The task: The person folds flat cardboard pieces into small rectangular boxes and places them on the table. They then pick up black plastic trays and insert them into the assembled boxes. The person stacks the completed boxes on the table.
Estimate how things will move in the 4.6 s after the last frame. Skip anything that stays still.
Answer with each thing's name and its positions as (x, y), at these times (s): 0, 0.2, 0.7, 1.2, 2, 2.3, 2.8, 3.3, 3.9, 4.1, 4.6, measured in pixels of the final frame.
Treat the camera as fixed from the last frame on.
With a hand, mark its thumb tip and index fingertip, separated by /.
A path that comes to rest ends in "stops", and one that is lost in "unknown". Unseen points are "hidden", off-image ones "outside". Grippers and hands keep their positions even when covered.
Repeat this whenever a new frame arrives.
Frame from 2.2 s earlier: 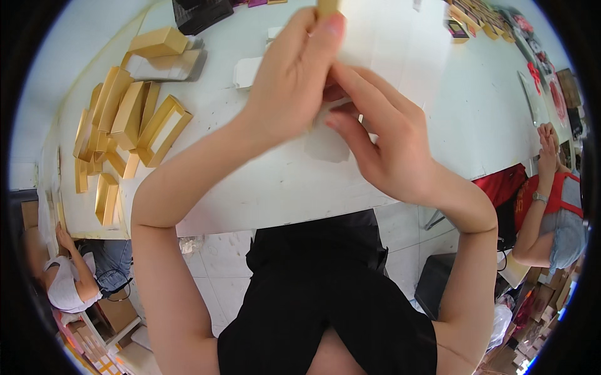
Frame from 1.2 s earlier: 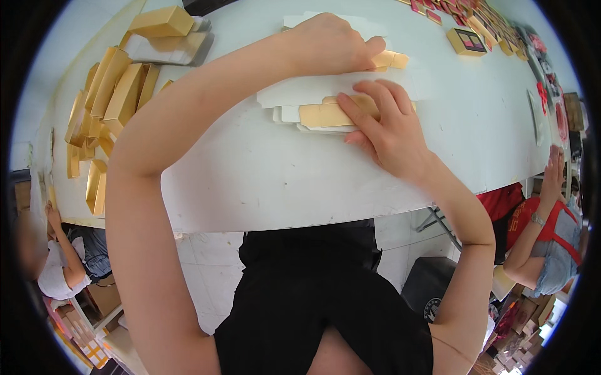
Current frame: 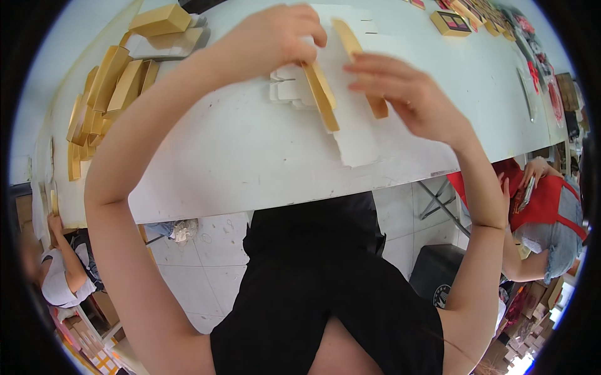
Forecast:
gold and white cardboard box: (346, 92) (350, 97) (332, 80) (318, 52) (329, 45) (324, 48) (318, 46) (313, 55) (320, 60) stops
left hand: (296, 59)/(300, 54) (303, 101)/(315, 93) (323, 107)/(313, 95) (301, 102)/(315, 87) (316, 51)/(323, 46) (314, 36)/(321, 30) (283, 73)/(284, 60) (308, 73)/(298, 58) (314, 84)/(318, 60) (312, 81)/(311, 54) (312, 82)/(309, 56)
right hand: (393, 89)/(361, 81) (389, 107)/(357, 96) (354, 99)/(353, 92) (349, 84)/(326, 73) (346, 71)/(336, 57) (333, 78)/(317, 69) (304, 94)/(311, 92) (313, 97)/(322, 87) (324, 92)/(320, 77) (348, 84)/(350, 51) (362, 99)/(363, 76)

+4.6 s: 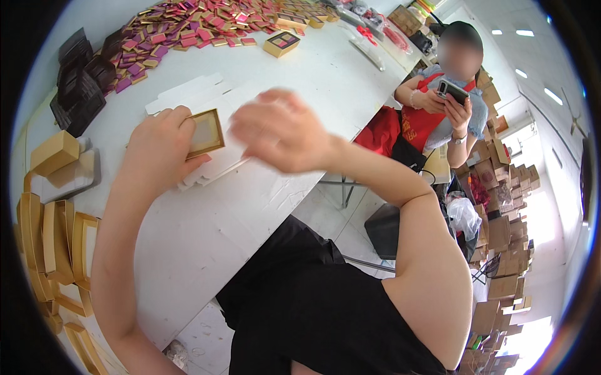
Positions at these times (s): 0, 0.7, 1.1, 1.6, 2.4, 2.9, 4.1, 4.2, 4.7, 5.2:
gold and white cardboard box: (199, 134) (230, 113) (244, 132) (222, 127) (220, 118) (227, 109) (220, 128) (220, 127) (223, 129) (225, 117)
left hand: (199, 158)/(187, 137) (186, 144)/(206, 127) (210, 160)/(220, 149) (209, 156)/(206, 151) (221, 168)/(223, 150) (221, 119)/(220, 111) (208, 150)/(206, 109) (207, 152)/(206, 110) (205, 153)/(207, 109) (203, 147)/(191, 105)
right hand: (245, 149)/(238, 130) (258, 103)/(253, 98) (263, 114)/(255, 111) (258, 153)/(245, 145) (258, 131)/(232, 132) (239, 135)/(235, 126) (254, 148)/(259, 138) (254, 148)/(259, 139) (253, 154)/(238, 138) (258, 127)/(244, 85)

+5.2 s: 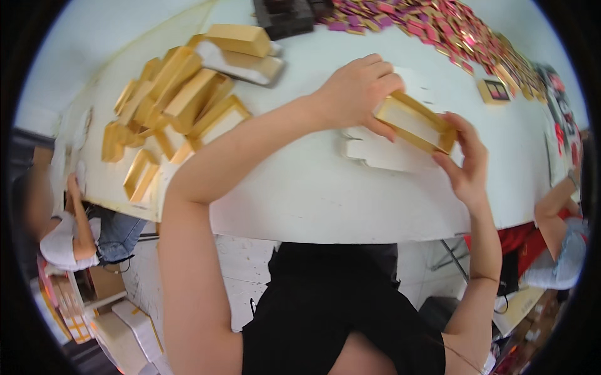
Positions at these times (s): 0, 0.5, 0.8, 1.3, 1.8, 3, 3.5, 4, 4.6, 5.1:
gold and white cardboard box: (385, 148) (385, 148) (385, 148) (394, 118) (397, 132) (395, 90) (386, 142) (385, 143) (394, 126) (367, 152)
left hand: (380, 131)/(393, 89) (185, 42)/(156, 39) (366, 126)/(368, 105) (361, 163)/(368, 145) (383, 138)/(385, 140) (396, 54)/(393, 59) (401, 111)/(401, 102) (404, 122)/(414, 118) (370, 144)/(368, 138) (348, 120)/(360, 122)
right hand: (435, 153)/(447, 109) (397, 170)/(392, 136) (408, 160)/(398, 133) (405, 165)/(405, 131) (414, 163)/(418, 141) (422, 171)/(417, 140) (404, 175)/(409, 169) (396, 175)/(396, 166) (401, 133)/(401, 134) (409, 190)/(400, 170)

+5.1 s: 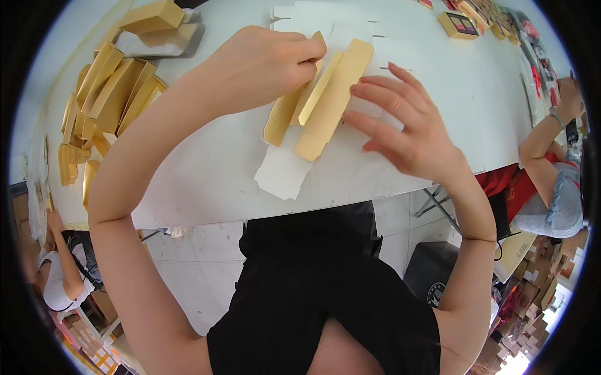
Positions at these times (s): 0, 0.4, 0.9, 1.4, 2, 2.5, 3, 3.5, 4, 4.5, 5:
gold and white cardboard box: (312, 103) (319, 113) (338, 103) (351, 76) (359, 49) (338, 53) (332, 63) (339, 88) (354, 91) (358, 80) (364, 70)
left hand: (284, 71)/(298, 70) (272, 132)/(292, 119) (314, 135)/(314, 123) (313, 123)/(340, 102) (347, 66)/(350, 48) (339, 40)/(354, 31) (317, 42)/(318, 36) (283, 96)/(303, 88) (315, 123)/(334, 106) (301, 134)/(329, 117) (332, 119)/(346, 112)
right hand: (371, 141)/(353, 118) (342, 158)/(344, 135) (359, 133)/(366, 125) (368, 103)/(369, 97) (355, 109)/(352, 83) (329, 111)/(334, 101) (346, 112)/(365, 106) (344, 124)/(347, 116) (351, 141)/(363, 129) (376, 124)/(364, 109) (386, 119)/(367, 101)

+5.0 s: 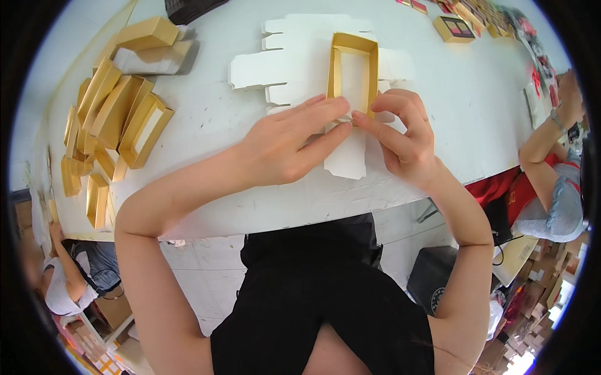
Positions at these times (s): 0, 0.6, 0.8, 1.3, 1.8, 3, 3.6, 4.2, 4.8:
gold and white cardboard box: (352, 84) (358, 74) (358, 62) (348, 57) (344, 88) (412, 9) (357, 18) stops
gold and white cardboard box: (305, 64) (305, 64) (305, 64) (305, 64) (305, 64) (305, 64) (339, 76) (336, 92) (319, 35)
left hand: (323, 134)/(336, 126) (338, 94)/(336, 86) (341, 80)/(339, 65) (325, 86)/(361, 49) (326, 124)/(348, 70) (316, 140)/(331, 109) (301, 112)/(313, 104) (316, 145)/(316, 126) (332, 62)/(318, 68)
right hand: (378, 130)/(357, 115) (374, 131)/(379, 100) (362, 119)/(359, 96) (363, 90)/(359, 84) (346, 133)/(358, 127) (415, 33)/(421, 26) (398, 63)/(395, 49) (357, 142)/(353, 132) (343, 85)/(338, 67)

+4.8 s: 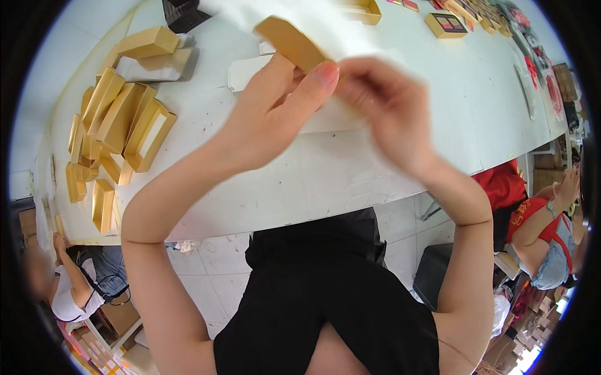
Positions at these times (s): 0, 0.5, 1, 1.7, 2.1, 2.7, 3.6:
gold and white cardboard box: (315, 37) (325, 97) (325, 99) (324, 106) (324, 96) (342, 112) (340, 103)
left hand: (326, 62)/(314, 69) (348, 61)/(326, 64) (336, 64)/(326, 60) (358, 86)/(335, 77) (304, 82)/(308, 64) (314, 152)/(319, 145) (319, 134)/(329, 125)
right hand: (339, 84)/(333, 67) (344, 152)/(349, 135) (353, 130)/(355, 120) (350, 135)/(344, 127) (340, 105)/(340, 103) (382, 131)/(360, 125) (376, 137)/(351, 121)

